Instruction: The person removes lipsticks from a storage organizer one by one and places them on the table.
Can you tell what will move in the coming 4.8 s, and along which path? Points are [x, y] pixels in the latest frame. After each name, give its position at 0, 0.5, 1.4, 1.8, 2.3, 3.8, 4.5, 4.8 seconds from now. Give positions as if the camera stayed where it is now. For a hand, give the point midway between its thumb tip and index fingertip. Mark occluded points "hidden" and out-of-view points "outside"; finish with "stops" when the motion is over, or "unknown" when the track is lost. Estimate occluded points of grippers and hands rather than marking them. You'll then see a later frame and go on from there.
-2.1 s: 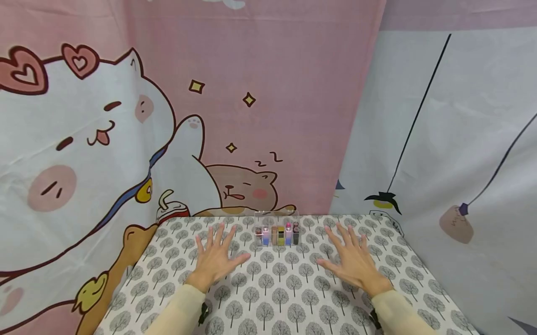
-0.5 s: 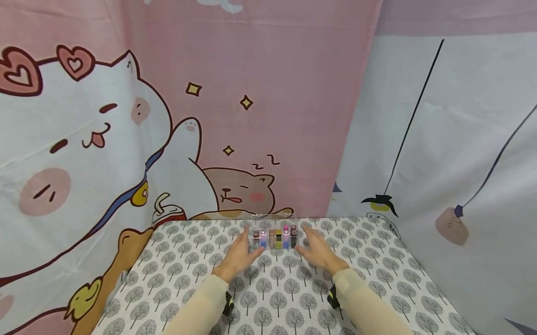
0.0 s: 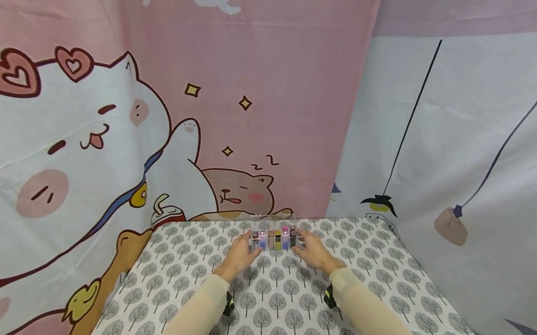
clear plastic lipstick organizer: [274, 237] [274, 240] [273, 249] [272, 254] [272, 260] [276, 273] stops
bright pink lipstick: [285, 231] [285, 234] [285, 243] [285, 247] [285, 253] [290, 267] stops
brown and silver lipstick: [293, 232] [293, 235] [294, 243] [294, 247] [294, 253] [299, 267] stops
left hand: [262, 240] [261, 242] [256, 249] [257, 249] [255, 256] [256, 271] [259, 265] [264, 263]
right hand: [301, 239] [302, 241] [303, 251] [303, 252] [304, 259] [309, 274] [309, 270] [305, 261]

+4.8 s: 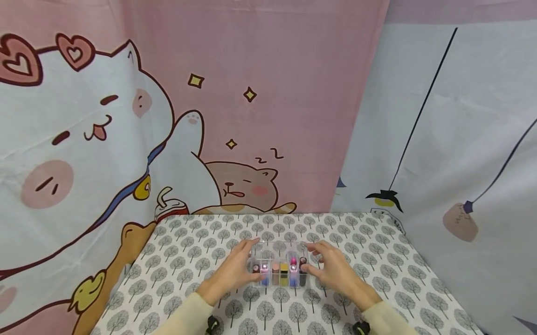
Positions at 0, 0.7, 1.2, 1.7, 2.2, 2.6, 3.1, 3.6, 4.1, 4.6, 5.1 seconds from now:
right hand: [309, 256] [299, 256] [299, 260] [298, 261] [298, 261] [297, 261] [298, 262] [298, 263] [297, 261] [297, 257] [298, 253]

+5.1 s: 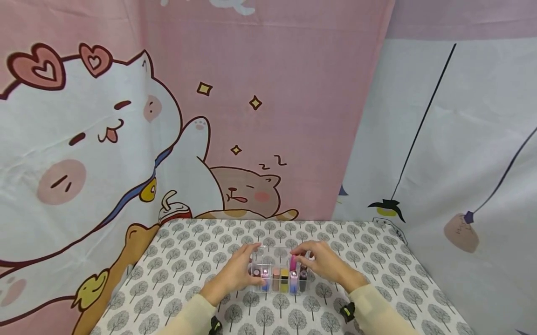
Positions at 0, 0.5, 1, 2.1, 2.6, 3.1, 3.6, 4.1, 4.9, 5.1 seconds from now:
bright pink lipstick: [293, 264] [295, 259] [299, 250] [317, 243] [323, 244] [326, 249] [329, 253] stops
right hand: [298, 258] [302, 252] [306, 245] [324, 237] [330, 239] [334, 243] [336, 247] stops

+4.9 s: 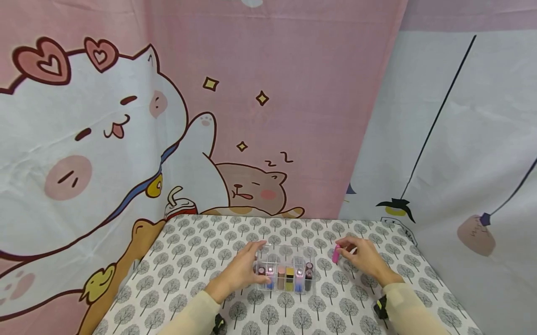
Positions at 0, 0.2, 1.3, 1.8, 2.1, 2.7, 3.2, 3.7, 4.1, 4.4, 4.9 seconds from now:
right hand: [343, 249] [343, 248] [326, 249] [316, 264] [316, 267] [313, 268] [312, 268] [312, 267] [311, 264] [312, 261] [313, 256]

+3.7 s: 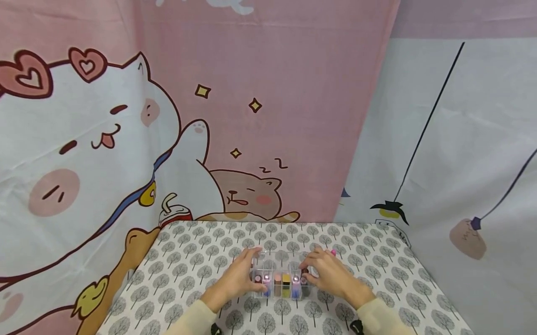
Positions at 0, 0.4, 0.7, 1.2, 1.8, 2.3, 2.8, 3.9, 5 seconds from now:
brown and silver lipstick: [305, 273] [304, 271] [304, 269] [304, 268] [304, 264] [306, 262] [309, 259] [321, 253] [340, 250]
right hand: [308, 273] [307, 270] [307, 267] [309, 263] [309, 258] [313, 255] [317, 252] [330, 247] [348, 243]

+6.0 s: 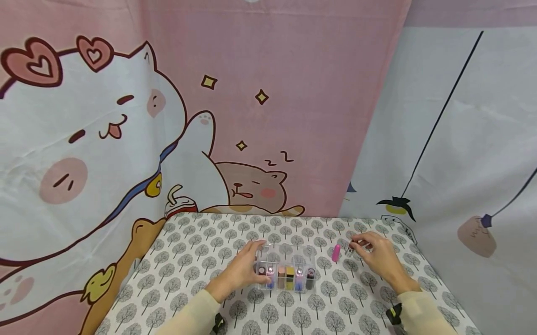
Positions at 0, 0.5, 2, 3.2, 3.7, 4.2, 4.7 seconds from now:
right hand: [358, 243] [355, 247] [353, 248] [346, 246] [339, 255] [327, 262] [318, 269]

